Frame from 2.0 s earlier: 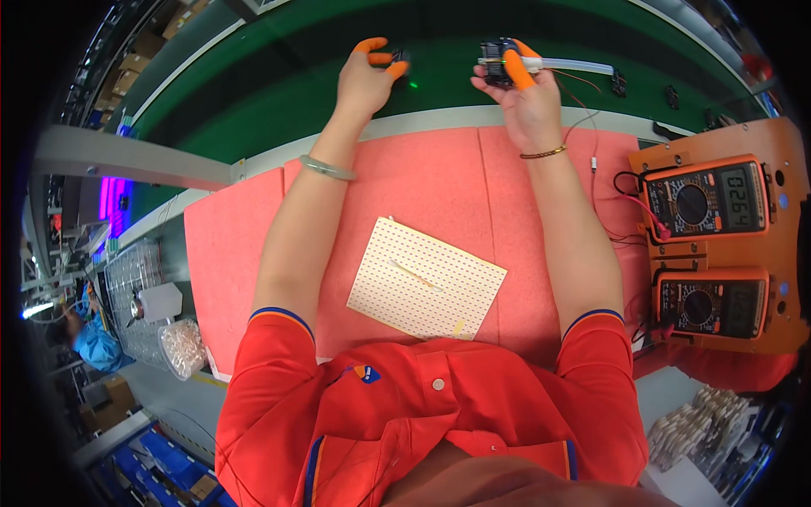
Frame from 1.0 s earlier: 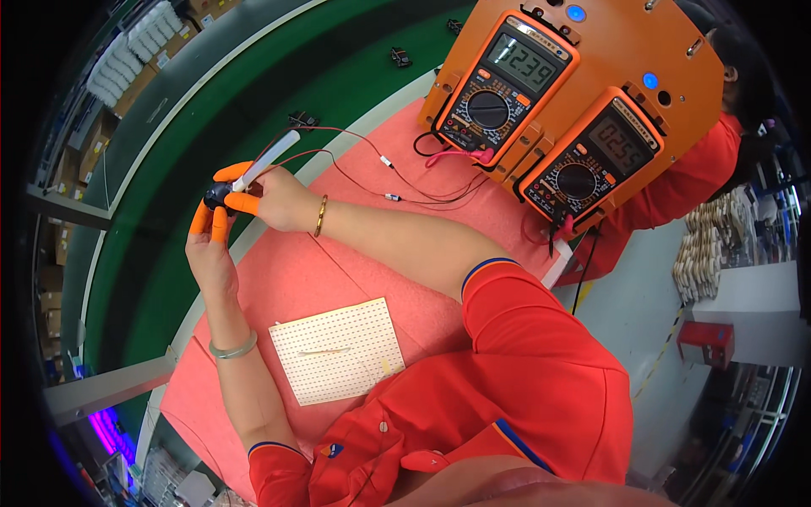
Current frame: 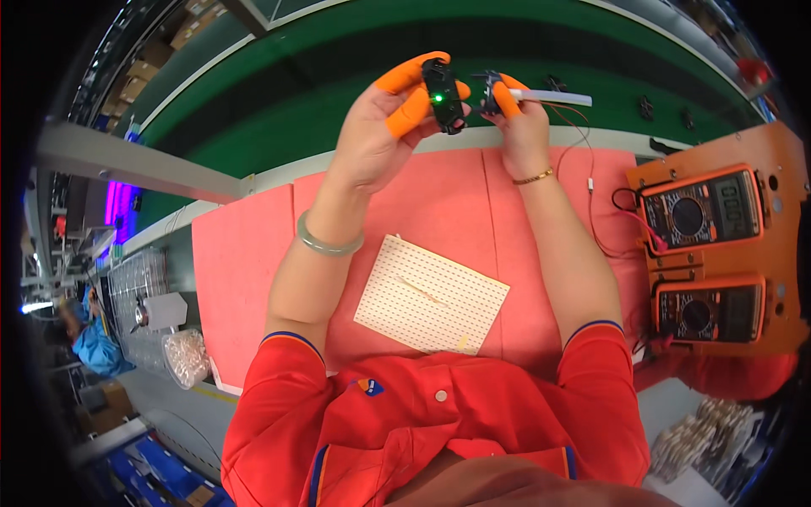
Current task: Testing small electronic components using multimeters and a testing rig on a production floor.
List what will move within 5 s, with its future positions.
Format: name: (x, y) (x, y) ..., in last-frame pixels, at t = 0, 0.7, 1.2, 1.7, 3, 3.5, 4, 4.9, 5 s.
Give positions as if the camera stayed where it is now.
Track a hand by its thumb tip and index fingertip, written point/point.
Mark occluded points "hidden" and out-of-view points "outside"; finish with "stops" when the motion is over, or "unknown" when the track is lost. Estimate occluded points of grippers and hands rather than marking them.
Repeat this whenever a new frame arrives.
black test fixture with white tube and wires: (492, 94) (491, 104) (497, 100) (502, 105) (438, 133) (466, 132) (458, 135) (519, 220) (527, 229)
small black sensor module: hidden hidden hidden (159, 312) (333, 169) (451, 128) (434, 122) (398, 230) (388, 258)
left hand: (426, 93)/(437, 61) (406, 93)/(398, 79) (247, 263)/(244, 242) (160, 318)/(152, 309) (327, 184)/(316, 131) (430, 145)/(451, 90) (440, 137)/(439, 106) (376, 220)/(371, 187) (368, 251)/(366, 226)
right hand: (500, 87)/(495, 77) (501, 95)/(497, 83) (507, 90)/(501, 80) (511, 90)/(504, 83) (487, 113)/(455, 95) (475, 121)/(464, 116) (457, 135)/(455, 123) (528, 189)/(532, 190) (545, 207)/(554, 203)

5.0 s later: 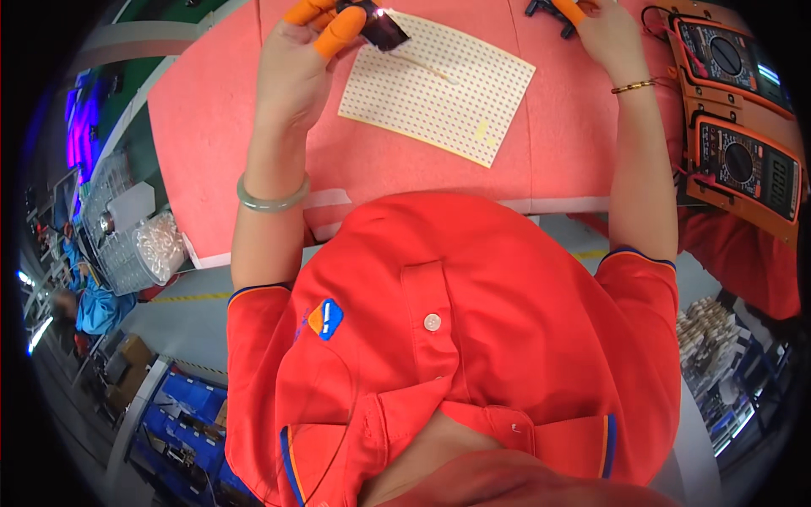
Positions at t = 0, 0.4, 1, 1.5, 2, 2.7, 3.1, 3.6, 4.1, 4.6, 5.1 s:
black test fixture with white tube and wires: (553, 10) (546, 17) (528, 34) stops
small black sensor module: (379, 27) (439, 108) (440, 110) (443, 107) (435, 115) (432, 114) (437, 110) (434, 113) (438, 106) (433, 124) (448, 116)
left hand: (352, 18)/outside (427, 96)/(438, 75) (427, 110)/(437, 72) (423, 103)/(434, 78) (424, 104)/(444, 86) (421, 106)/(440, 91) (420, 105)/(439, 86) (422, 105)/(442, 87) (419, 102)/(437, 82) (429, 99)/(452, 98) (454, 123)/(464, 118)
right hand: (568, 6)/(578, 6) (504, 130)/(499, 117) (496, 124)/(482, 110) (500, 121)/(485, 108) (454, 95)/(449, 83) (503, 98)/(491, 88) (503, 131)/(488, 123) (501, 126)/(483, 115) (452, 136)/(451, 117) (456, 134)/(447, 129) (459, 137)/(411, 114)

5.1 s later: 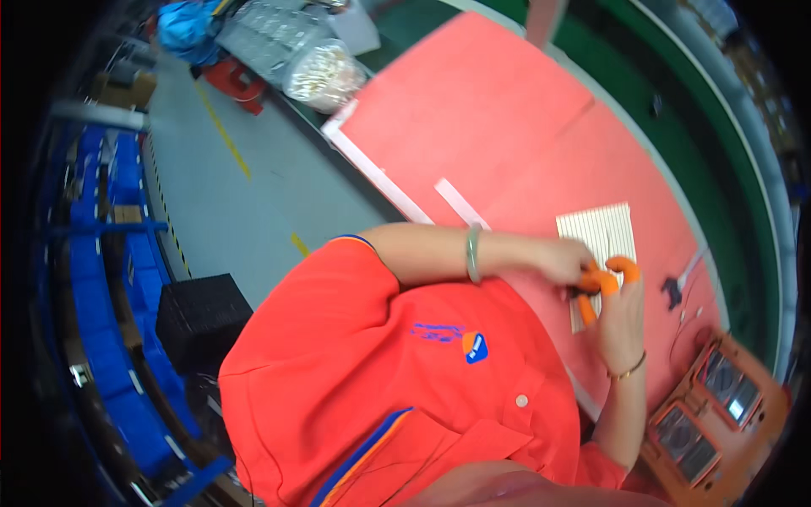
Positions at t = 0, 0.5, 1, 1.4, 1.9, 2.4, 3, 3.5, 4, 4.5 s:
black test fixture with white tube and wires: (672, 290) (672, 290) (672, 290) (667, 289) (740, 241) (741, 213) (716, 232) (709, 225) stops
small black sensor module: (585, 281) (294, 7) hidden hidden hidden hidden hidden outside outside hidden
small black sensor module: hidden hidden hidden outside (714, 191) (721, 176) (663, 142) (255, 13) hidden hidden
left hand: (591, 290)/(590, 292) (293, 15)/(276, 12) (346, 20)/(345, 18) outside (708, 193)/(722, 174) (717, 161)/(720, 172) (660, 140)/(663, 130) (256, 19)/(248, 17) (217, 17)/(229, 9) (706, 152)/(707, 138)
right hand: (590, 300)/(597, 268) (651, 287)/(674, 267) (673, 320)/(691, 311) (678, 289)/(688, 286) (753, 253)/(756, 237) (750, 227)/(752, 211) (727, 238)/(726, 221) (719, 225)/(717, 215) (718, 231)/(716, 219) (718, 237)/(718, 225)

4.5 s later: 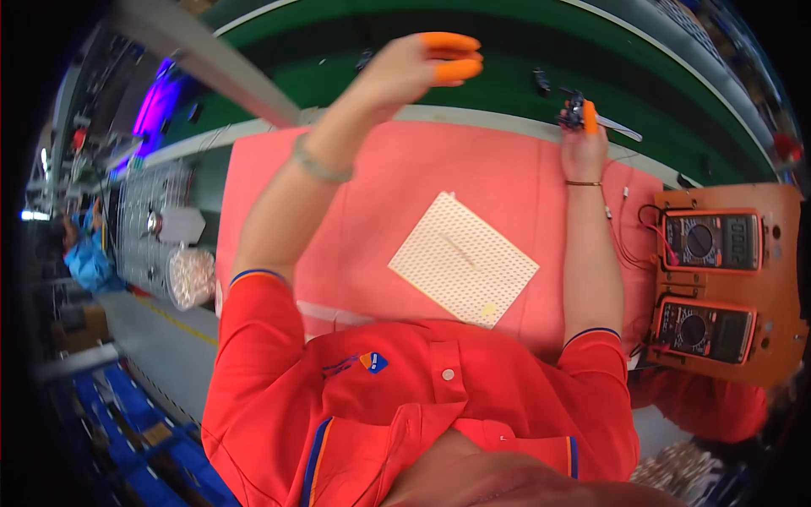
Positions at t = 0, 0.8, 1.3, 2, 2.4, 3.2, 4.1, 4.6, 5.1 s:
black test fixture with white tube and wires: (574, 114) (554, 98) (546, 89) (535, 89) (490, 105) (485, 104) (539, 92) (545, 94) (575, 94)
small black sensor module: (365, 60) (536, 92) (532, 85) (546, 86) (503, 103) (512, 106) (538, 90) (537, 89) (543, 74)
small black sensor module: (159, 145) (159, 145) (159, 145) (412, 51) (458, 53) (450, 48) hidden hidden (567, 92)
left hand: (472, 70)/(472, 49) (525, 99)/(516, 69) (521, 94)/(516, 68) (427, 62)/(424, 45) (472, 50)/(489, 52) (461, 49)/(477, 54) (515, 89)/(518, 81) (519, 88)/(517, 78) (520, 78)/(519, 55)
right hand: (589, 111)/(580, 100) (561, 102)/(565, 89) (553, 93)/(556, 83) (537, 97)/(543, 84) (498, 110)/(500, 102) (488, 113)/(494, 107) (548, 95)/(545, 87) (554, 92)/(547, 87) (583, 96)/(580, 85)

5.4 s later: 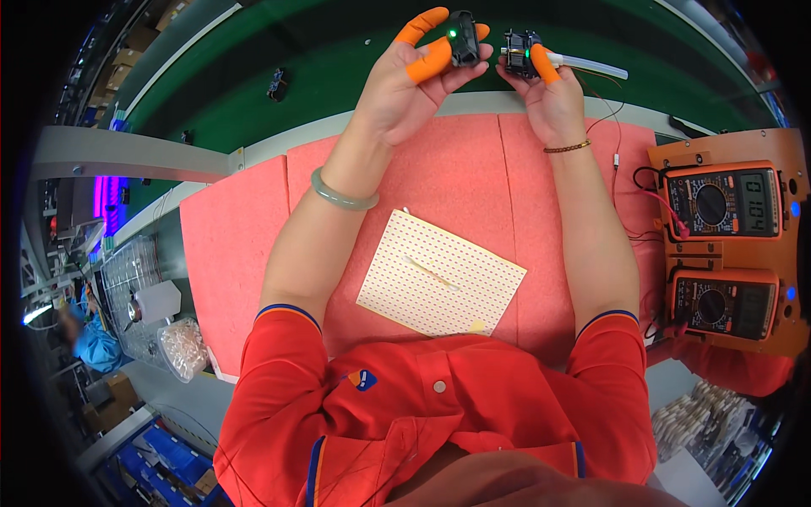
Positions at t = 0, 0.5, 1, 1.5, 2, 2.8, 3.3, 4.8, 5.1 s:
black test fixture with white tube and wires: (531, 55) (530, 55) (524, 57) (481, 53) (471, 65) (489, 63) (481, 66) (496, 69) (473, 72)
small black sensor module: (463, 38) (425, 50) (631, 77) stops
small black sensor module: (516, 53) (515, 57) (509, 59) (451, 73) (442, 72) (458, 67) (456, 67) (436, 52) (436, 52)
small black sensor module: (276, 84) (276, 84) (305, 67) (485, 54) (483, 69) hidden hidden (482, 72) (469, 68)
small black sensor module: (186, 137) (186, 137) (186, 137) (186, 137) (186, 137) (186, 137) (186, 137) (186, 137) (326, 64)
left hand: (438, 39)/(458, 8) (451, 61)/(422, 32) (325, 71)/(308, 55) (435, 69)/(441, 56) (435, 75)/(440, 63) (454, 67)/(446, 55) (455, 72)/(448, 56) (310, 59)/(293, 47) (311, 82)/(305, 69)
right hand: (538, 53)/(529, 45) (533, 59)/(524, 48) (528, 59)/(520, 47) (490, 57)/(490, 48) (480, 64)/(485, 57) (497, 57)/(488, 52) (482, 66)/(480, 59) (505, 65)/(500, 57) (478, 70)/(487, 66)

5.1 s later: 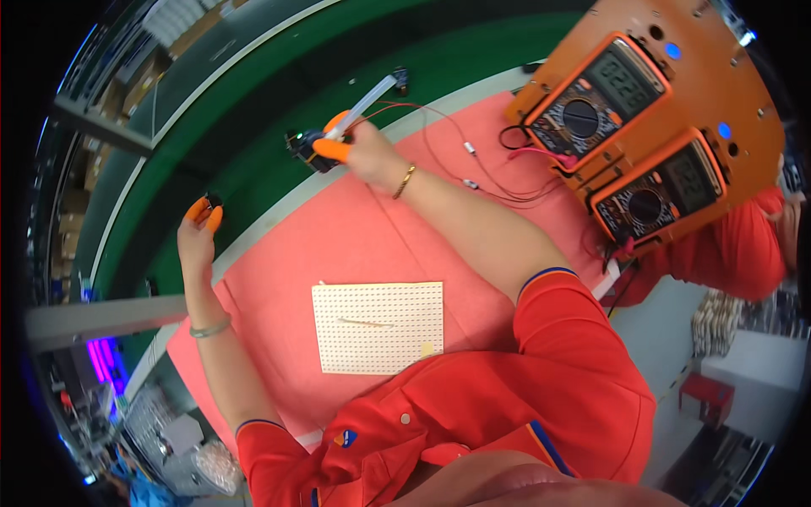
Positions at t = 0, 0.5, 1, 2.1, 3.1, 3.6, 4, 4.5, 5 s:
black test fixture with white tube and wires: (318, 147) (315, 143) (311, 139) (320, 146) (337, 122) (326, 130) (348, 118) (355, 129) (328, 127)
small black sensor module: (305, 151) (300, 151) (295, 151) (239, 164) (285, 152) (285, 152) (285, 152) (285, 152) hidden
small black sensor module: (212, 202) (306, 158) hidden (249, 195) (272, 167) (280, 157) (270, 167) (285, 176) (333, 137)
small black sensor module: (151, 288) (151, 288) (151, 288) (151, 288) (220, 193) (253, 161) (283, 164) stops
left hand: (216, 212)/(209, 203) (282, 170)/(286, 149) (285, 171)/(286, 155) (241, 168)/(240, 141) (188, 220)/(179, 216) (250, 167)/(249, 149) (279, 167)/(281, 149) stops

